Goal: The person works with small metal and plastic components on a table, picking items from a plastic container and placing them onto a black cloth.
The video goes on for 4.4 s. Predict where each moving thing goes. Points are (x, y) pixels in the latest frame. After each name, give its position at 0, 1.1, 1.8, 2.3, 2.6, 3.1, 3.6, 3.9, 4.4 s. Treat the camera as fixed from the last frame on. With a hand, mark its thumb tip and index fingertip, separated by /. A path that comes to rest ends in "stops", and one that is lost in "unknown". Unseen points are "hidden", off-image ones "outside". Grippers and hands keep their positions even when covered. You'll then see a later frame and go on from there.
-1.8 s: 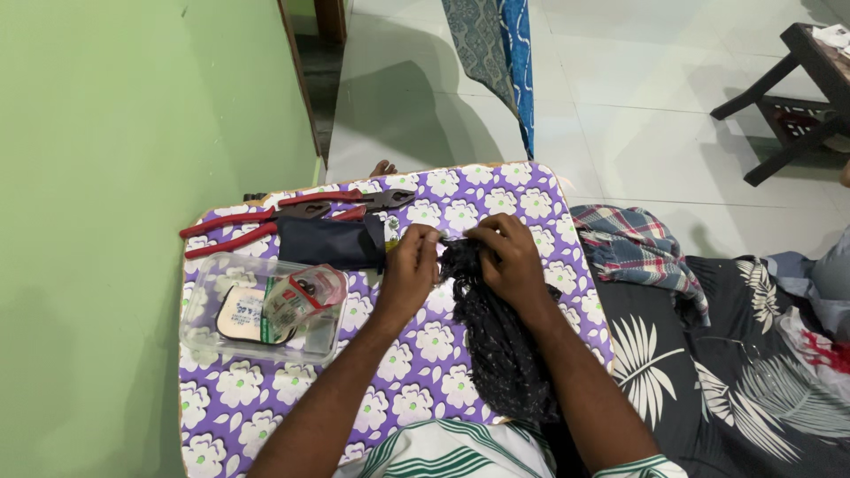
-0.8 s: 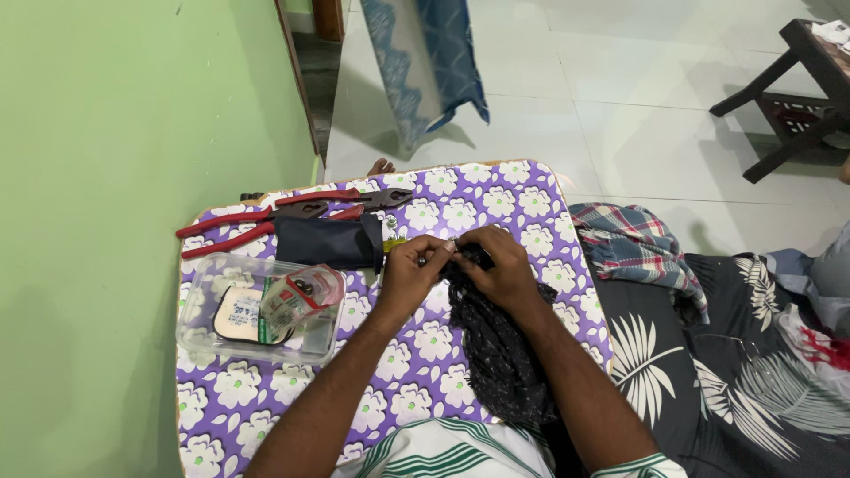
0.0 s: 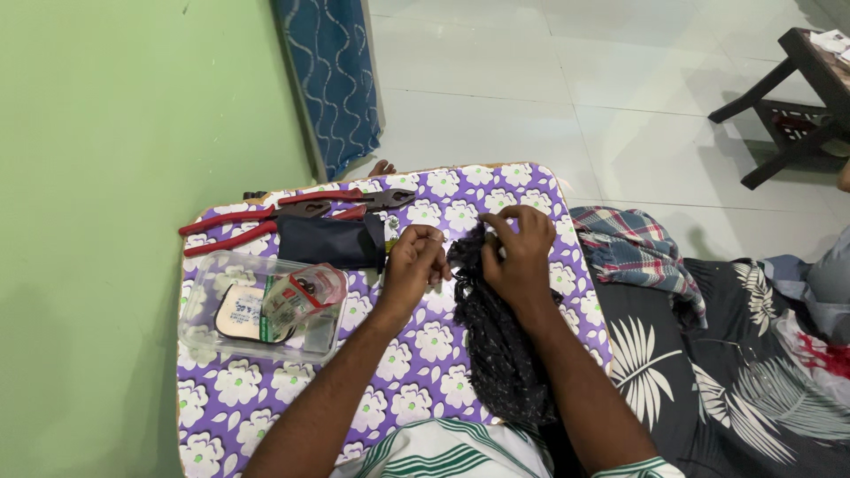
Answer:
left hand: (440, 233)/(442, 238) (435, 233)/(442, 236) (439, 238)/(442, 238) (448, 247)/(447, 236) stops
right hand: (491, 242)/(486, 222) (445, 273)/(445, 256) (450, 262)/(457, 250) (459, 250)/(461, 237) stops

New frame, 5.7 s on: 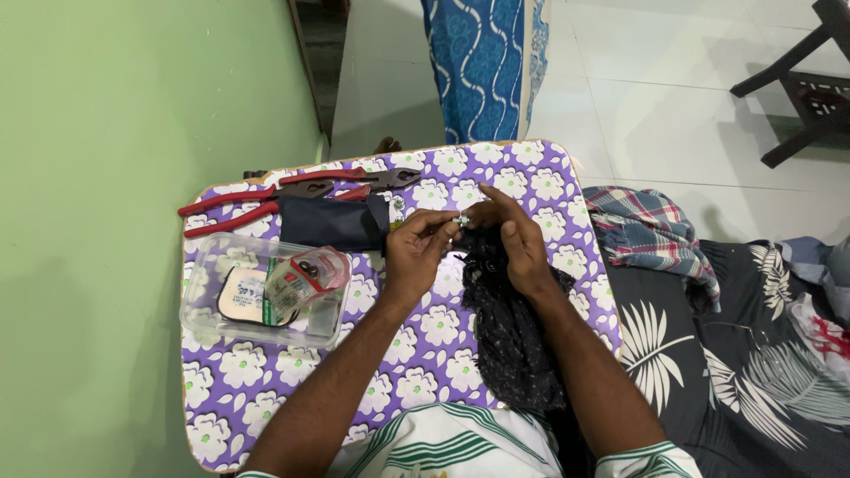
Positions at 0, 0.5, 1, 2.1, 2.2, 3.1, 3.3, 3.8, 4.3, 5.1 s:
small silver metal fitting: (462, 220) (463, 222) (464, 229) (463, 233) (464, 231) (462, 232) (461, 233) (458, 225) (445, 212) (370, 218)
left hand: (454, 226)/(457, 215) (456, 230)/(459, 220) (456, 237)/(457, 225) (459, 241)/(458, 230) (457, 239)/(458, 229) (456, 239)/(455, 230) (454, 238)/(454, 231) (451, 231)/(452, 224) (455, 249)/(445, 225) (274, 331)/(252, 255)
right hand: (511, 225)/(485, 202) (501, 211)/(478, 223) (467, 239)/(467, 224) (467, 236)/(467, 236) (468, 239)/(470, 225) (466, 239)/(465, 228) (467, 238)/(462, 229) (467, 229)/(470, 221) (458, 209)/(455, 201) (377, 224)/(371, 218)

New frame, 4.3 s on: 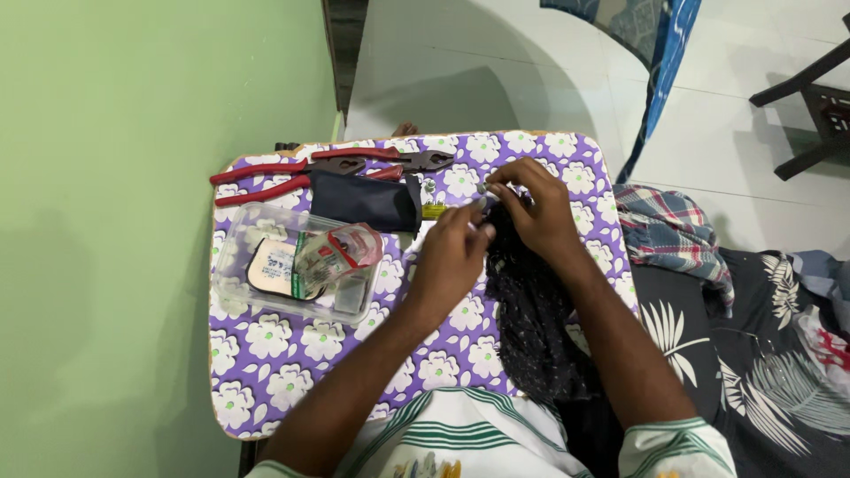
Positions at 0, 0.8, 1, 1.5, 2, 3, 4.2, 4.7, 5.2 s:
small silver metal fitting: (483, 190) (412, 188) hidden hidden hidden hidden hidden hidden (381, 235)
clear plastic packet with red and green edges: (337, 256) (337, 256) (335, 259) (336, 256) (357, 234) (358, 233) (361, 235) (354, 233) (332, 244)
left hand: (492, 226)/(482, 203) (311, 292)/(294, 216) (301, 276)/(296, 231) (291, 242)/(289, 235) (310, 217)/(329, 236) (304, 217)/(324, 226) (331, 233)/(342, 230) (323, 234)/(323, 208) (292, 247)/(283, 222)
right hand: (497, 187)/(495, 179) (419, 195)/(413, 189) (362, 257)/(353, 248) (358, 252)/(348, 238) (392, 252)/(373, 247) (396, 218)/(388, 211) (349, 254)/(332, 173) (364, 253)/(352, 230) (389, 246)/(385, 237)

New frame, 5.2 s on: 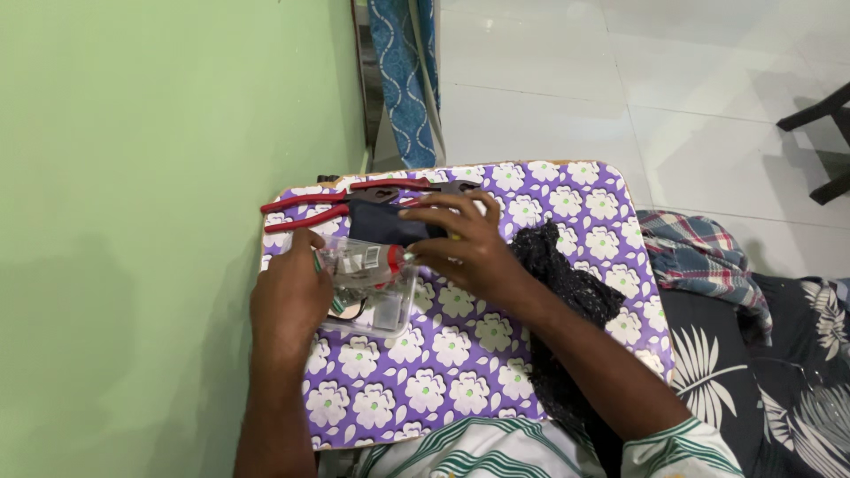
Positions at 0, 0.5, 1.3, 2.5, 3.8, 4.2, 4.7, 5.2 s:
small silver metal fitting: (408, 256) (505, 238) (502, 245) (501, 245) (505, 245) stops
left hand: (324, 268)/(316, 244) (511, 268)/(509, 260) (497, 250)/(499, 239) (500, 255)/(499, 243) (501, 254)/(500, 243) (498, 252)/(497, 242) stops
right hand: (416, 267)/(412, 258) (511, 242)/(507, 227) (506, 252)/(508, 239) (508, 248)/(508, 239) (511, 241)/(508, 235) (512, 239)/(505, 238) (513, 256)/(507, 229) (512, 245)/(510, 219)

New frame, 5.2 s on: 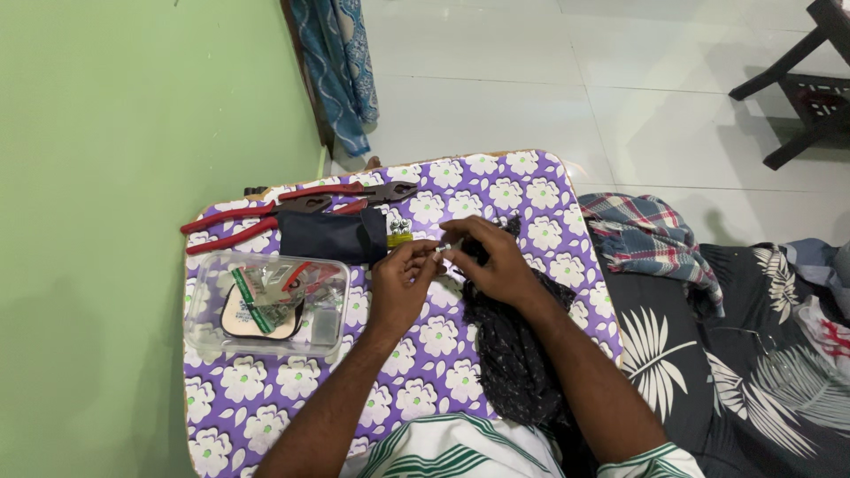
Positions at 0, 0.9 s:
right hand: (447, 254)/(443, 228) (449, 259)/(444, 250)

